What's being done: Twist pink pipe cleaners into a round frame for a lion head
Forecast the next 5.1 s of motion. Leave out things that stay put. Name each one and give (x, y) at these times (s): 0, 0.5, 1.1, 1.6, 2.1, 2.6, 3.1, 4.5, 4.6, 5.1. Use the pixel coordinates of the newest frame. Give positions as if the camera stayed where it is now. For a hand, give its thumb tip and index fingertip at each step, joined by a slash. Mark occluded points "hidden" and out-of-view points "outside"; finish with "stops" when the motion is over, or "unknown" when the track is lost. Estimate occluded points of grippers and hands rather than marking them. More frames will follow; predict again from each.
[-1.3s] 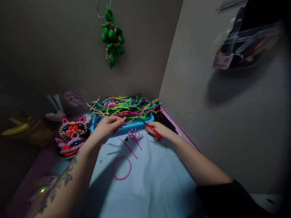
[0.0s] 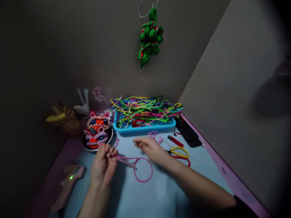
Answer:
bunch of pink pipe cleaners: (124, 159) (126, 161) (127, 163) (127, 163) (126, 162) (126, 171) (132, 174) (133, 176) (133, 176) (129, 178)
pale pink pipe cleaner: hidden hidden (131, 108) (144, 89) (156, 78) (170, 119) (146, 173) (133, 182) (133, 182) (128, 189)
bright green pipe cleaner: hidden hidden hidden (146, 90) (158, 79) (148, 88) stops
left hand: (106, 145)/(103, 147) (108, 146)/(106, 146) (109, 147)/(107, 148) (110, 146)/(107, 148) (110, 146)/(107, 149) (117, 147)/(117, 147) (128, 150)/(128, 150) (130, 149)/(131, 150) (130, 149)/(131, 149) (131, 152)/(130, 152)
right hand: (136, 143)/(132, 143) (134, 115)/(131, 116) (131, 113)/(131, 114) (145, 73)/(148, 72) (167, 55)/(170, 55) (153, 94)/(154, 91) (126, 153)/(130, 146) (126, 148)/(126, 144) (127, 147)/(126, 145) (127, 148)/(129, 148)

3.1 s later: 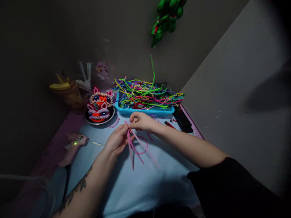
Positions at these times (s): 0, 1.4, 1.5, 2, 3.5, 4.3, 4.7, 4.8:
bunch of pink pipe cleaners: (131, 144) (132, 146) (132, 146) (129, 146) (137, 122) (153, 121) (159, 131) (158, 131)
pale pink pipe cleaner: (144, 144) (131, 150) (131, 150) (128, 154) hidden hidden hidden hidden
left hand: (129, 125)/(129, 126) (130, 125)/(131, 126) (131, 125)/(132, 125) (134, 125)/(131, 127) (137, 129)/(138, 129) (139, 129)/(136, 127) (143, 137)/(143, 133) (143, 136)/(142, 133)
right hand: (127, 127)/(131, 122) (128, 123)/(127, 120) (129, 123)/(128, 121) (129, 123)/(130, 124) (141, 101)/(144, 102) (172, 111)/(172, 113) (180, 122)/(180, 125) (178, 123)/(179, 125)

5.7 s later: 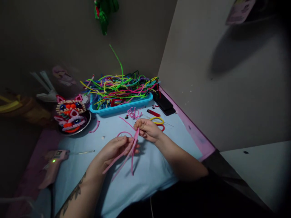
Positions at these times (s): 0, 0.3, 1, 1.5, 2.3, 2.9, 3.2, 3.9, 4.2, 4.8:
bunch of pink pipe cleaners: (133, 145) (128, 146) (135, 131) (126, 132) (133, 133) (130, 135) (130, 136) (128, 134) (125, 133) (128, 134)
left hand: (128, 137)/(135, 142) (133, 140)/(139, 140) (135, 137)/(135, 146) (129, 133)/(129, 136) (126, 133)/(125, 132) (131, 139)/(131, 139) (131, 138)/(130, 142) (127, 134)/(127, 136) (125, 132)/(124, 135) (127, 134)/(124, 140)
right hand: (138, 124)/(138, 127) (138, 121)/(138, 124) (142, 117)/(142, 120) (129, 131)/(129, 129) (132, 128)/(135, 128) (127, 136)/(133, 132) (127, 136)/(131, 133) (128, 137)/(129, 136) (130, 131)/(130, 128) (130, 133)/(132, 130)

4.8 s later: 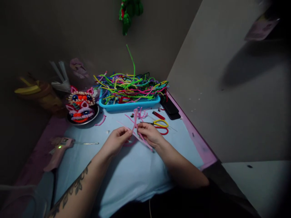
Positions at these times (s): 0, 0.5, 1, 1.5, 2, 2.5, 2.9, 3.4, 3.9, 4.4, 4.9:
left hand: (134, 130)/(130, 136) (135, 131)/(131, 135) (133, 130)/(130, 136) (133, 131)/(129, 135) (134, 133)/(133, 136) (124, 126)/(118, 117) (124, 126)/(124, 129) (136, 133)/(134, 131) (137, 135)/(133, 134) (136, 132)/(131, 134) (133, 132)/(127, 129)
right hand: (136, 130)/(137, 127) (132, 134)/(135, 132) (133, 132)/(134, 131) (132, 135)/(133, 132) (132, 132)/(136, 133) (133, 132)/(137, 135) (130, 135)/(135, 138) (133, 131)/(137, 133) (131, 133)/(135, 133) (137, 125)/(139, 127) (139, 127)/(140, 127)

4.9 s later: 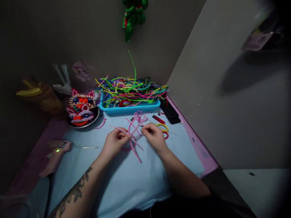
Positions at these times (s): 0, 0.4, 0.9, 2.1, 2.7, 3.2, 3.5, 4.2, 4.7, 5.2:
bunch of pink pipe cleaners: (130, 137) (136, 143) (135, 148) (125, 133) (130, 137) (134, 134) (135, 134) (128, 146) (125, 160) (131, 137)
left hand: (133, 136)/(128, 133) (140, 145)/(135, 141) (139, 150)/(135, 143) (126, 131)/(119, 127) (133, 138)/(127, 134) (132, 139)/(129, 137) (121, 128)/(115, 124) (122, 132)/(120, 135) (129, 138)/(127, 141) (117, 123)/(122, 124)
right hand: (140, 132)/(141, 132) (141, 128)/(141, 129) (131, 129)/(135, 131) (130, 140)/(133, 136) (128, 138)/(131, 138) (133, 132)/(137, 136) (132, 133)/(137, 137) (125, 148)/(130, 149) (122, 163)/(126, 161) (129, 138)/(132, 140)

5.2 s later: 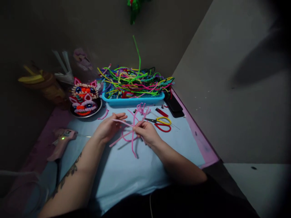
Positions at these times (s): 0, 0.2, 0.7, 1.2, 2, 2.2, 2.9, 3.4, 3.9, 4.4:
bunch of pink pipe cleaners: (133, 128) (136, 127) (137, 125) (141, 120) (136, 122) (140, 120) (145, 117) (140, 121) (136, 126) (134, 127)
left hand: (120, 113)/(125, 115) (117, 112)/(122, 115) (123, 117)/(119, 109) (139, 125)/(137, 123) (137, 127)/(136, 125) (137, 125)/(137, 125) (143, 133)/(139, 135) (128, 119)/(128, 121) (133, 129)/(133, 127) (134, 129)/(134, 128)
right hand: (132, 129)/(135, 131) (135, 125)/(137, 127) (137, 124)/(139, 125) (143, 117)/(144, 120) (137, 120)/(137, 123) (140, 118)/(141, 120) (145, 114)/(147, 118) (139, 120)/(140, 122) (135, 124)/(137, 125) (132, 126)/(134, 127)

